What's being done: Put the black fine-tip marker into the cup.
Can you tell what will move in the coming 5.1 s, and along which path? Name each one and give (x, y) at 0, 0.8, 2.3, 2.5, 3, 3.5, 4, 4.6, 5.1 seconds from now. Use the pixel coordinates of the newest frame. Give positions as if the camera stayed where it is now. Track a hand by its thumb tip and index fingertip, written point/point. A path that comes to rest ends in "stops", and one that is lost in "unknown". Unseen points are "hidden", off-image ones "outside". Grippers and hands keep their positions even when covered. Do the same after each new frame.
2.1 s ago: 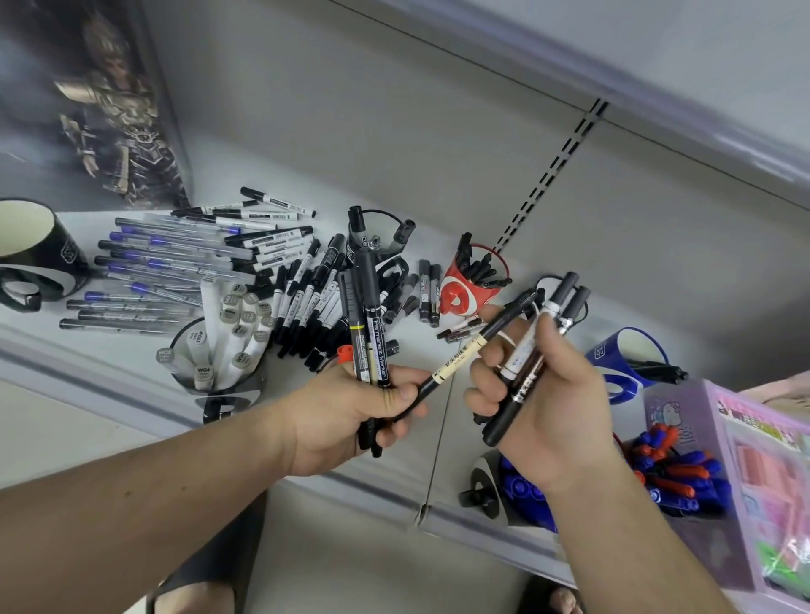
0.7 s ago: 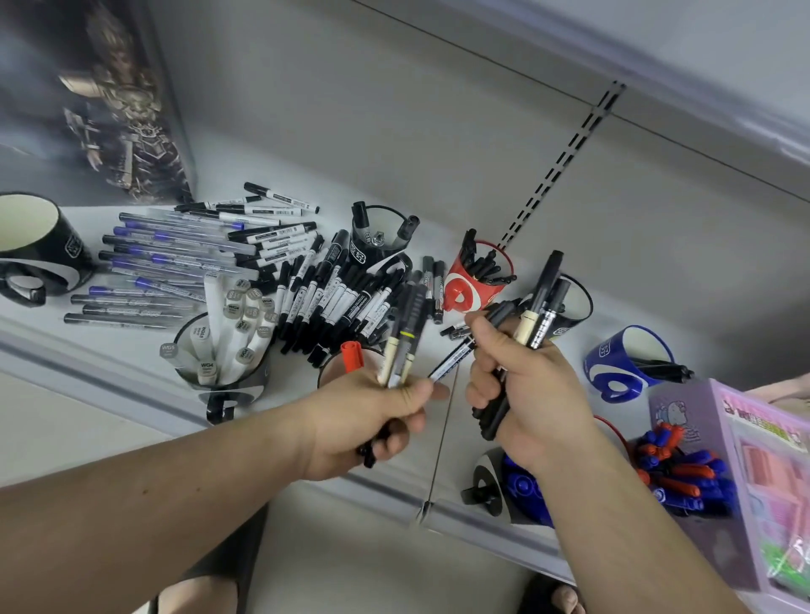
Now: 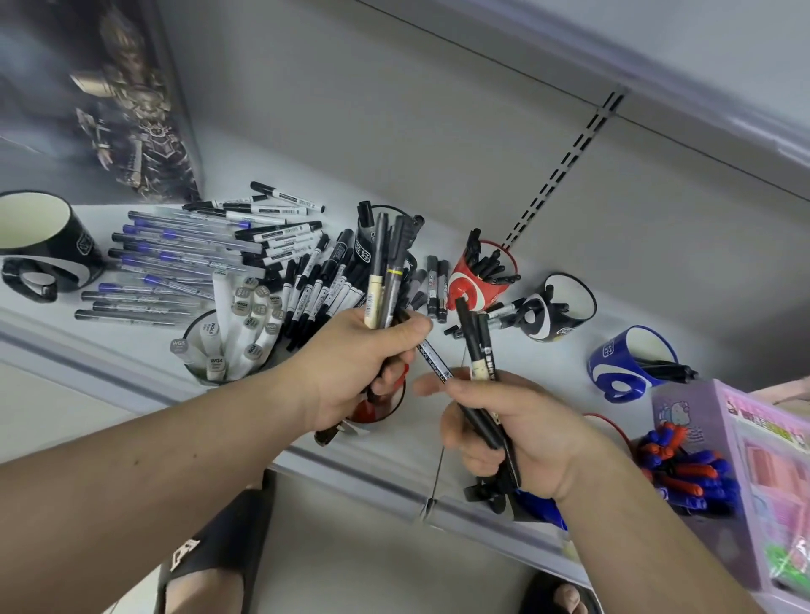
bunch of black fine-tip markers: (487, 386) (523, 354) (521, 345) (525, 306) (462, 339) (442, 359) (412, 342) (447, 358) (607, 253)
bunch of black and cream markers: (383, 297) (398, 333) (394, 341) (407, 377) (406, 346) (421, 388) (403, 341) (448, 358) (606, 252)
left hand: (428, 323)/(424, 342) (426, 383)/(435, 376) (414, 341)/(442, 351) (424, 372)/(444, 392) (419, 386)/(423, 381) (446, 428)/(441, 413) (404, 407)/(392, 403) (451, 402)/(456, 382) (435, 302)/(437, 295)
right hand: (434, 398)/(412, 398) (487, 322)/(463, 362) (507, 285)/(499, 303) (502, 276)/(496, 290) (425, 330)/(419, 344) (391, 350)/(387, 363) (446, 381)/(461, 279) (454, 377)/(449, 349) (565, 239)/(580, 241)

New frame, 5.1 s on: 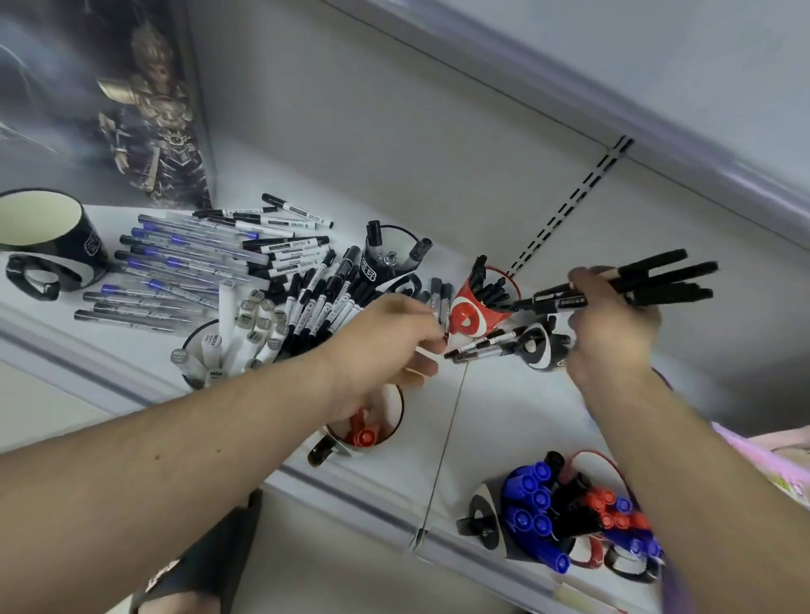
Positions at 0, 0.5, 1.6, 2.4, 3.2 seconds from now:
bunch of black fine-tip markers: (614, 289) (546, 255) (493, 276) stops
bunch of black and cream markers: (614, 289) (546, 256) (493, 276) hidden hidden
black and white mug: (361, 422) (373, 408) (376, 408) (438, 423) (469, 410)
pair of red markers: (362, 428) hidden hidden hidden (473, 399)
left hand: (442, 328)/(444, 321) (386, 457)/(385, 358) (375, 439)/(386, 360) (448, 453)/(452, 328) (453, 467)/(440, 342)
right hand: (573, 272)/(588, 275) (527, 239)/(536, 243) (487, 275)/(517, 265) (423, 479)/(422, 365) (477, 456)/(472, 346)

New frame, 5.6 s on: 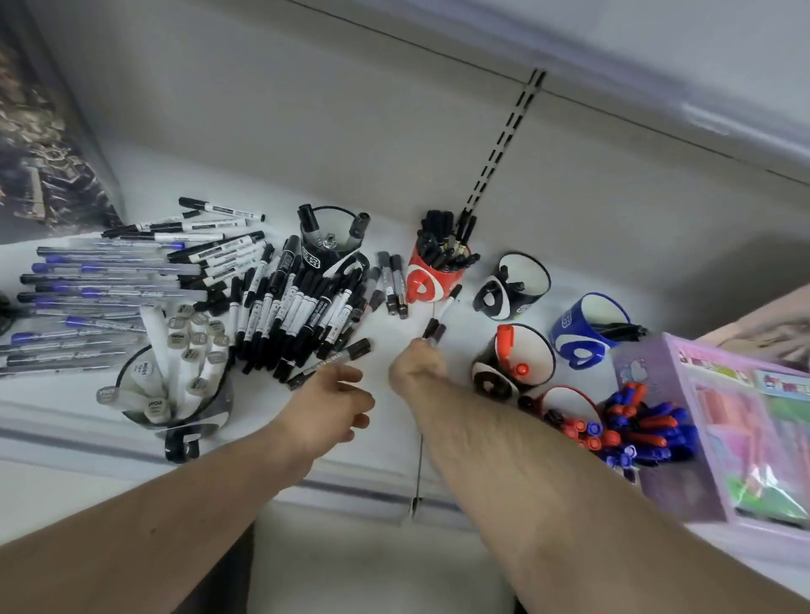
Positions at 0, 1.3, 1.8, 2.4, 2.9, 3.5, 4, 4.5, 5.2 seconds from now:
white-barrelled fine-tip markers: (439, 317) (308, 381) (338, 380) (304, 377) (294, 381) (293, 398) (289, 382) (330, 374) (330, 354)
bunch of grey thick-tip markers: (394, 284) (394, 284) (394, 284) (394, 284) (394, 290) (412, 372) (381, 354) (385, 370) (386, 324)
left hand: (372, 402)/(364, 379) (340, 375)/(345, 374) (366, 367)/(366, 372) (337, 368)/(344, 356) (325, 364)/(337, 361) (332, 383)/(346, 373) (336, 372)/(355, 362) (372, 373)/(380, 377) (388, 366)/(377, 327)
right hand: (408, 359)/(419, 351) (424, 362)/(434, 355) (357, 413)/(357, 395) (400, 330)/(398, 287) (388, 325)/(386, 305) (392, 364)/(423, 345) (355, 360)/(363, 345) (345, 358)/(357, 340) (361, 291)/(357, 311)

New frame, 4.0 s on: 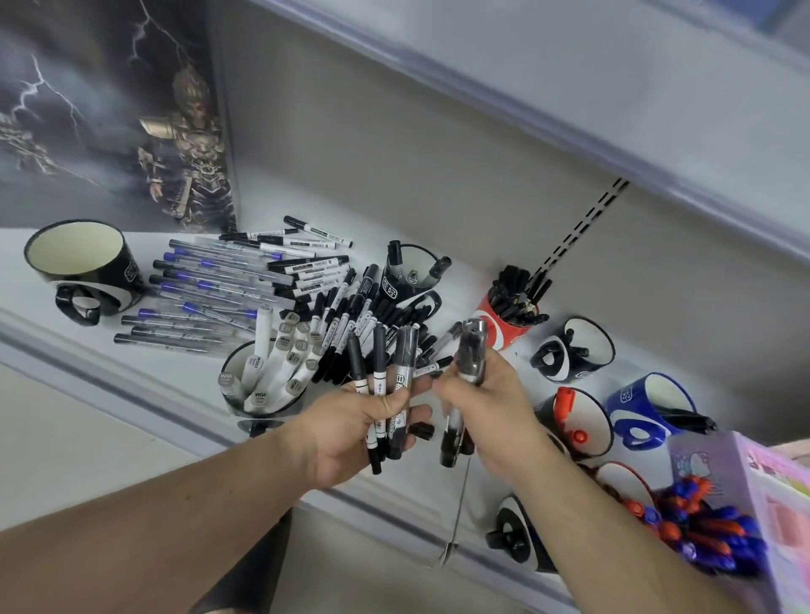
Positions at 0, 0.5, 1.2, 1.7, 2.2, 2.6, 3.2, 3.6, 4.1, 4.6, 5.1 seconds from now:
white-barrelled fine-tip markers: (372, 398) (409, 398) (414, 379) (392, 354) (373, 354) (368, 377) (377, 368) (417, 370) (591, 287) (520, 285) hidden
bunch of grey thick-tip markers: (463, 390) (461, 405) (468, 362) (450, 365) (443, 241) (414, 262) (423, 262) stops
left hand: (414, 397)/(429, 391) (446, 405)/(450, 410) (462, 402)/(458, 363) (435, 391)/(441, 358) (407, 340)/(419, 345) (400, 364)/(416, 381) (402, 361)/(417, 373) (409, 369)/(405, 363) (437, 404)/(425, 343) (409, 410)/(406, 358) (392, 440)/(388, 393)
right hand: (433, 389)/(446, 378) (423, 386)/(435, 371) (449, 328)/(435, 344) (468, 339)/(478, 347) (455, 227)/(459, 223) (417, 244)/(436, 231) (399, 259)/(428, 240) (404, 347)/(407, 366) (629, 283)/(619, 286) (502, 282)/(518, 295) (412, 436)/(388, 345)

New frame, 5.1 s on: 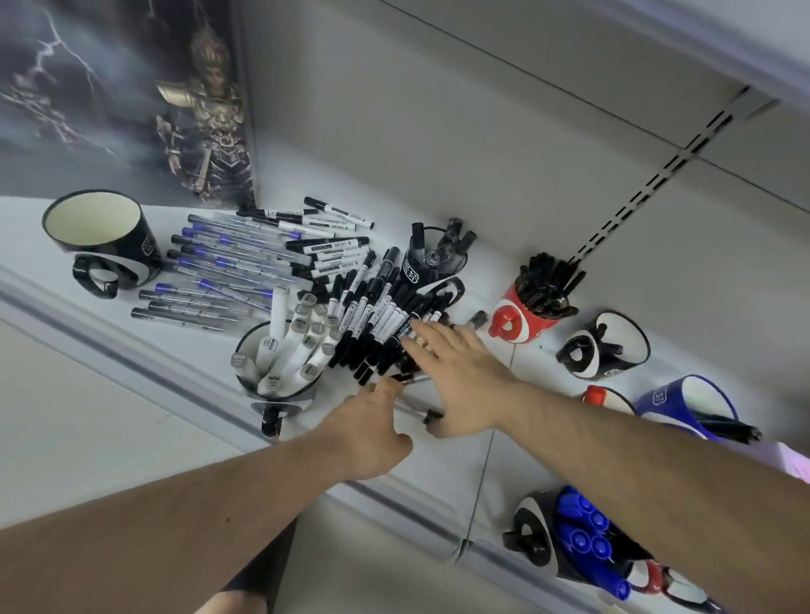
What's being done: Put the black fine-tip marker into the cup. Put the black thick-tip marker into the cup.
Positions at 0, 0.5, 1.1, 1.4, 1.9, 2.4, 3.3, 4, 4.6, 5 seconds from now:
bunch of mixed grey and black markers: hidden (420, 384) (430, 393) (491, 350) (423, 427) (432, 450) (450, 411) (442, 403) (440, 407) (474, 417)
large black thick-tip marker: hidden hidden hidden hidden hidden hidden (479, 395) (546, 429) (540, 429) (701, 435)
single black-capped fine-tip marker: hidden hidden hidden (476, 398) (534, 415) stops
left hand: (405, 431)/(402, 382) (390, 425)/(385, 383) (394, 410)/(387, 388) (383, 398)/(386, 404) (455, 356)/(472, 417) (464, 384)/(480, 412) (497, 406)/(510, 397) (486, 414)/(500, 409) (476, 432)/(471, 418) (507, 424)/(516, 416)
right hand: (426, 428)/(404, 332) (440, 389)/(407, 329) (449, 398)/(425, 382) (465, 343)/(472, 318) (429, 413)/(418, 392) (442, 480)/(410, 428) (489, 383)/(501, 359) (543, 362)/(517, 350) (563, 354)/(522, 348) (760, 399)/(772, 407)

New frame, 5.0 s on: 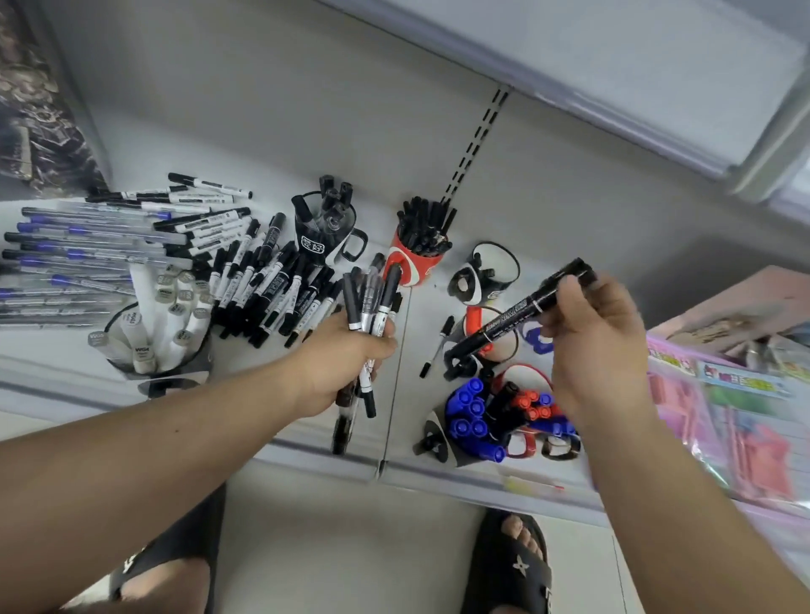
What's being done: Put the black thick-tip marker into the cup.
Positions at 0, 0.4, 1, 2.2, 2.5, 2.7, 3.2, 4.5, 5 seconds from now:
pair of red markers: (476, 329) (476, 329) (476, 329) (584, 366) (576, 424) (551, 417) (511, 430) (470, 439) hidden
bunch of mixed grey and black markers: (359, 348) (397, 373) (397, 378) (394, 382) (396, 385) (397, 387) (398, 386) (333, 387) (319, 387)
large black thick-tip marker: (519, 314) (551, 391) (523, 397) (518, 410) hidden hidden hidden hidden hidden
white-barrelled fine-tip markers: hidden hidden hidden hidden hidden hidden hidden (431, 339) (412, 351)
left hand: (391, 349)/(393, 338) (426, 371)/(429, 360) (425, 375)/(427, 361) (425, 380)/(426, 366) (425, 384)/(428, 369) (427, 386)/(430, 372) (429, 387)/(431, 373) (369, 369)/(379, 362) (367, 395)/(340, 367)
right hand: (563, 280)/(566, 282) (555, 386)/(571, 365) (526, 394)/(513, 362) (640, 368)/(635, 357) (608, 412)/(607, 396) (569, 412)/(564, 386) (528, 427)/(517, 403) (446, 292)/(443, 297) (427, 302)/(420, 309)

